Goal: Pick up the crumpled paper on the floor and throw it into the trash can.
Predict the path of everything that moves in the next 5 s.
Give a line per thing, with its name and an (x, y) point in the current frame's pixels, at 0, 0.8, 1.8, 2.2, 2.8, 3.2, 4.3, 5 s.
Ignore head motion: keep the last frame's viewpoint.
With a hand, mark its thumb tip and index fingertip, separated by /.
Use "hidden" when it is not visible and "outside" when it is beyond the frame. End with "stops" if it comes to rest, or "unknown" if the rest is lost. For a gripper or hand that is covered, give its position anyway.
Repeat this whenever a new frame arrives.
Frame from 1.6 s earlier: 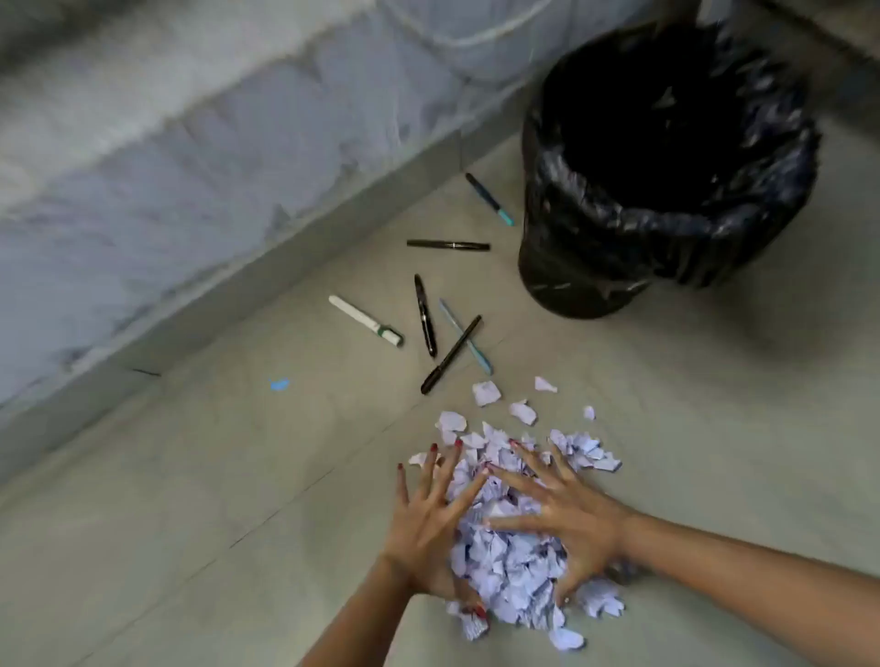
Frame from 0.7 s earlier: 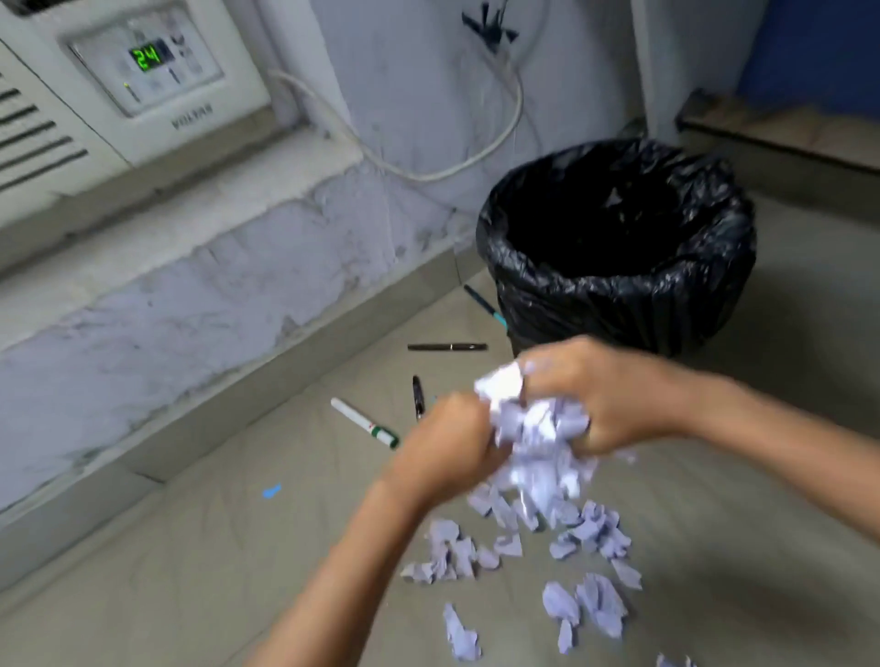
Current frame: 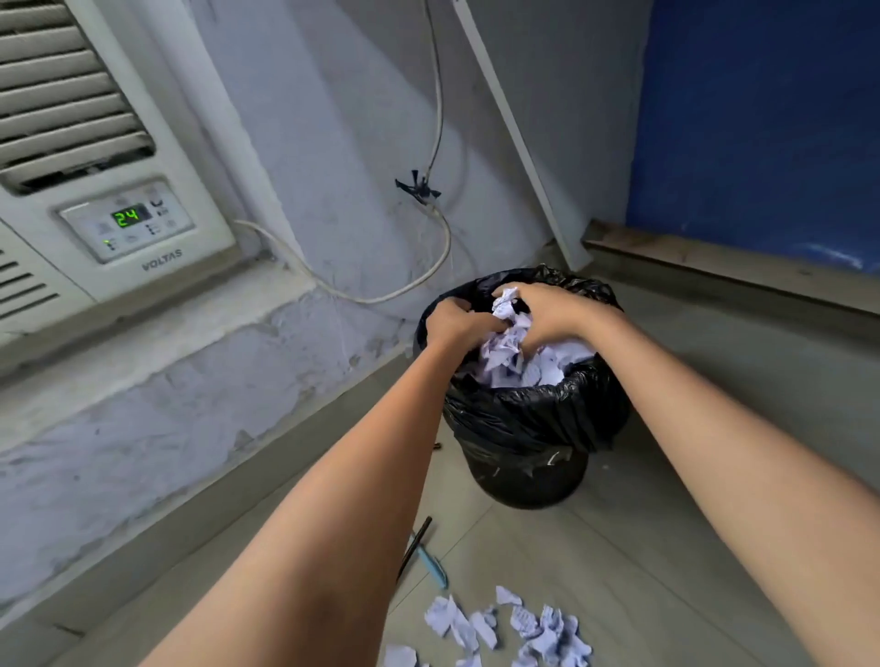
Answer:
bunch of crumpled paper scraps: (516, 633) (516, 633) outside outside outside (466, 374) hidden hidden
left hand: (502, 325)/(478, 322) (468, 644)/(437, 582) outside outside outside/(456, 658) (469, 370)/(468, 369) outside/(520, 609) outside
right hand: (520, 359)/(499, 304) (516, 650)/(500, 581) outside outside (487, 661)/(472, 644) (497, 354)/(481, 345) (601, 550)/(604, 497) outside

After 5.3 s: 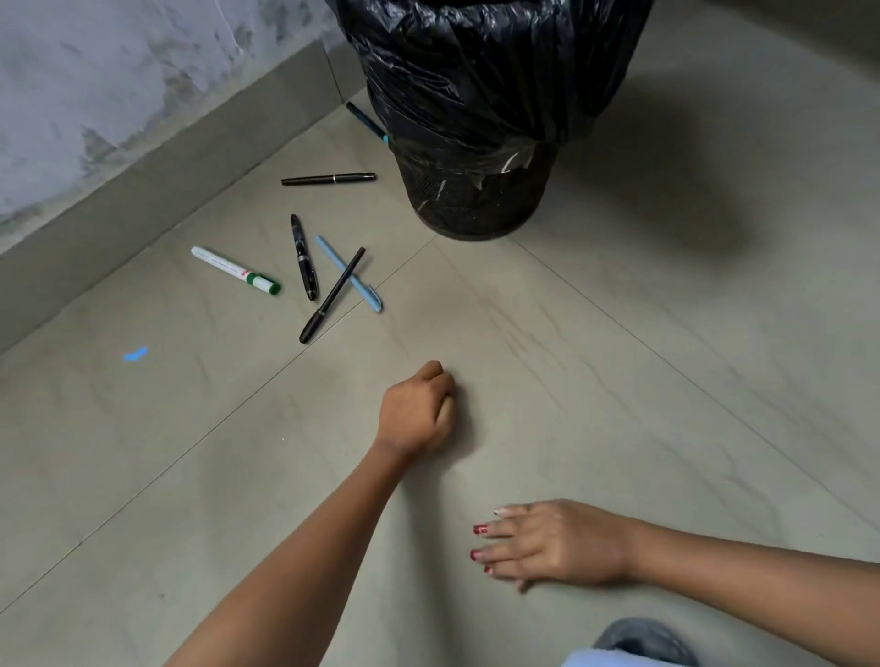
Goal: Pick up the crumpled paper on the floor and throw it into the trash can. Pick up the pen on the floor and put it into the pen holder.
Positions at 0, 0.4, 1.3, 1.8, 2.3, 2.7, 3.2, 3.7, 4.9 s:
small white paper scrap: (435, 364) (413, 360) hidden hidden hidden hidden hidden hidden hidden
small white paper scrap: (544, 490) (558, 353) hidden hidden hidden hidden hidden hidden hidden
slim black pen: (333, 294) (333, 294) (333, 294) (333, 294) (333, 294) (333, 294) (333, 294) (333, 294) (240, 240)
left hand: (446, 393)/(439, 403) (412, 358)/(413, 347) (402, 178)/(408, 139) (444, 403)/(443, 360) (421, 359)/(422, 338) unknown
right hand: (507, 575)/(489, 557) (551, 345)/(538, 335) (481, 231)/(465, 212) (492, 399)/(484, 365) (492, 413)/(484, 379) unknown

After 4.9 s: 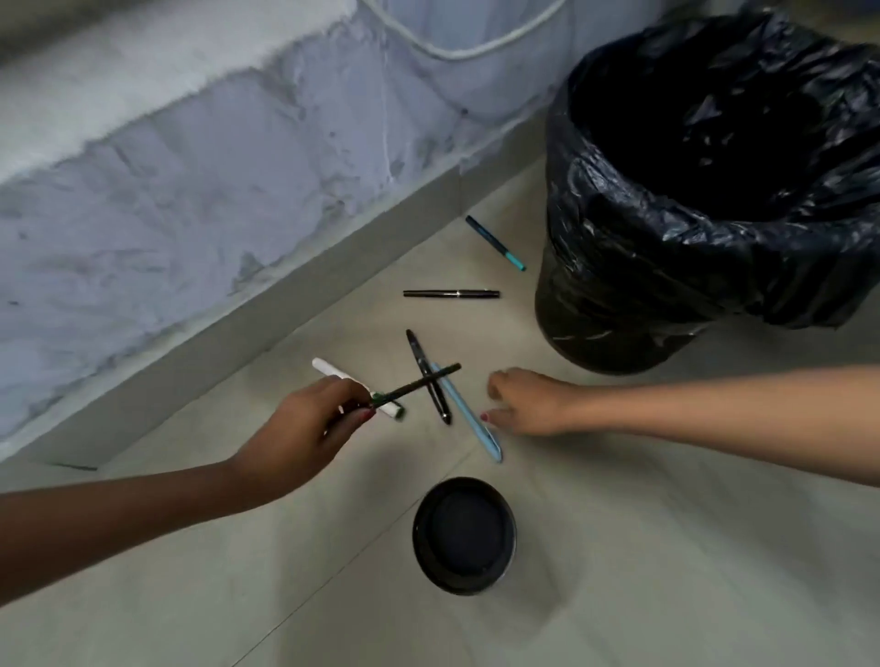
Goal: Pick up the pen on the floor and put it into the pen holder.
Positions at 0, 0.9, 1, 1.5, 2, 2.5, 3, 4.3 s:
slim black pen: (406, 389) (411, 528) (428, 508) (453, 578) stops
light blue pen: (467, 413) (464, 447) (459, 452) (468, 520) stops
white marker with green cap: (356, 388) (356, 388) (356, 388) (356, 388) (382, 430) (429, 487) (450, 486) (450, 486)
thick black pen with silver trim: (428, 377) (428, 377) (428, 377) (428, 377) (439, 400) (502, 453) (480, 551) (480, 551)
black pen with gold band: (451, 293) (451, 293) (451, 293) (451, 293) (451, 293) (451, 293) (448, 292) (429, 510)
dark pen with turquoise cap: (495, 243) (495, 243) (495, 243) (495, 243) (495, 243) (495, 243) (480, 229) outside
left hand: (373, 407)/(372, 409) (408, 543)/(412, 524) (407, 520)/(412, 510) (324, 456)/(350, 413) (372, 433)/(373, 420) (421, 484)/(437, 463) (465, 303)/(465, 270) (433, 511)/(444, 492)
right hand: (481, 420)/(493, 391) (462, 448)/(454, 455) (451, 457)/(451, 458) (395, 413)/(407, 427) (447, 384)/(443, 378) (479, 509)/(463, 471) (490, 251)/(499, 223) (589, 606)/(581, 611)

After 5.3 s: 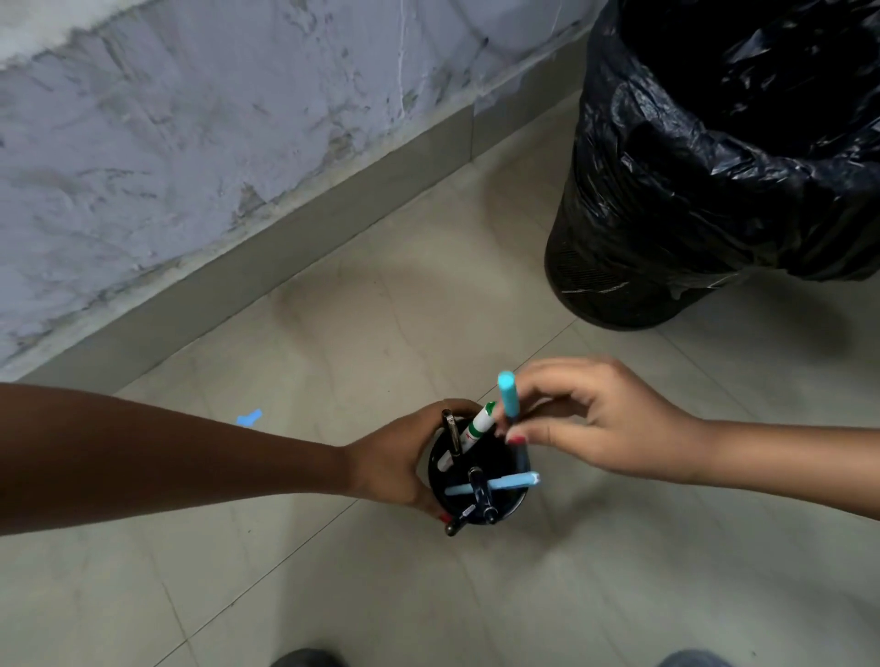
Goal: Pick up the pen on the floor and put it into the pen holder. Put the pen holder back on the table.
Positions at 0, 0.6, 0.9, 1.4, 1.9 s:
black mesh pen holder: (478, 470) (475, 380) (495, 336) (492, 220) outside
dark pen with turquoise cap: (512, 403) (501, 349) stops
left hand: (451, 517)/(486, 417) (474, 426)/(478, 334) (497, 384)/(489, 289) (419, 245)/(422, 205) outside
right hand: (503, 432)/(493, 418) (526, 418)/(500, 318) (495, 384)/(481, 312) (464, 278)/(484, 206) outside

